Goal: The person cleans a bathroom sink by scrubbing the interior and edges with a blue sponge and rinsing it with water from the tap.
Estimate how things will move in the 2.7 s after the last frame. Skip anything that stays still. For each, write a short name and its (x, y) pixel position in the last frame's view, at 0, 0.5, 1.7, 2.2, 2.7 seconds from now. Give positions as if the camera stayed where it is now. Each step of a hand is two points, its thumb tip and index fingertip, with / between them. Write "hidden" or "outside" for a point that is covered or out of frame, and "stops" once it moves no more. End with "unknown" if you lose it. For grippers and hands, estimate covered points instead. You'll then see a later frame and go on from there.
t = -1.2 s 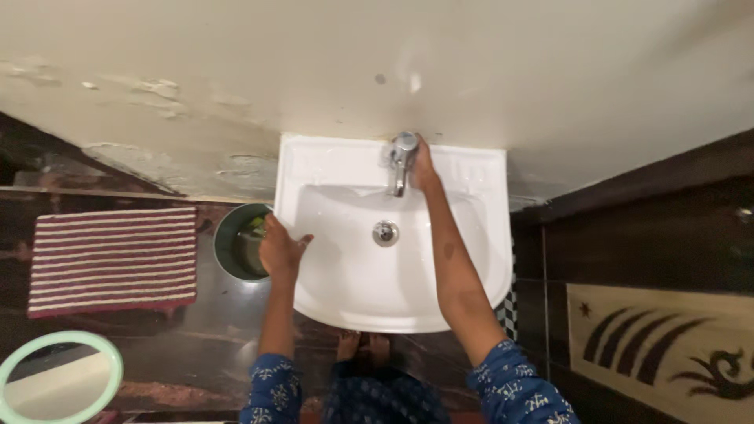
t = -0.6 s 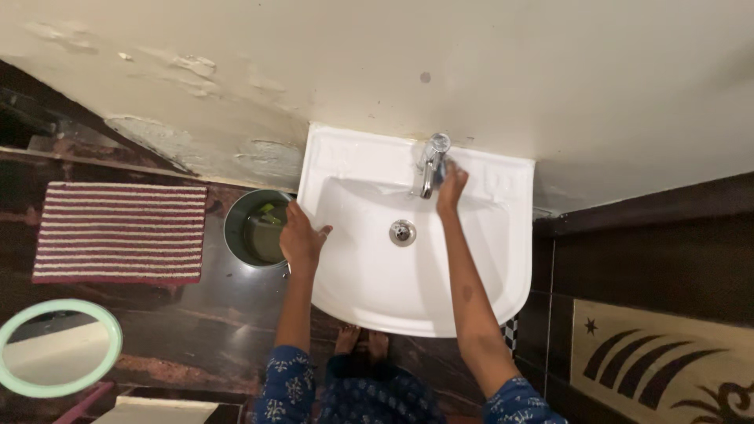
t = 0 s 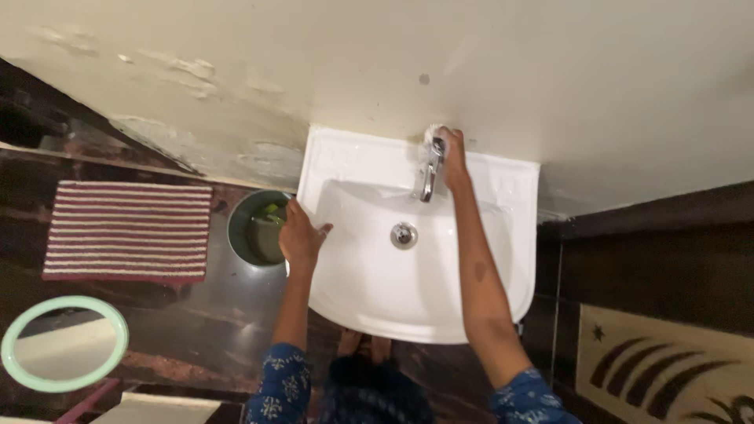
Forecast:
pale blue sponge: (434, 134) (423, 142) (426, 176) (401, 216) (426, 184)
right hand: (438, 132)/(432, 140) (439, 129)/(425, 140) (412, 191)/(431, 170) (409, 197)/(407, 192) (415, 189)/(436, 180)

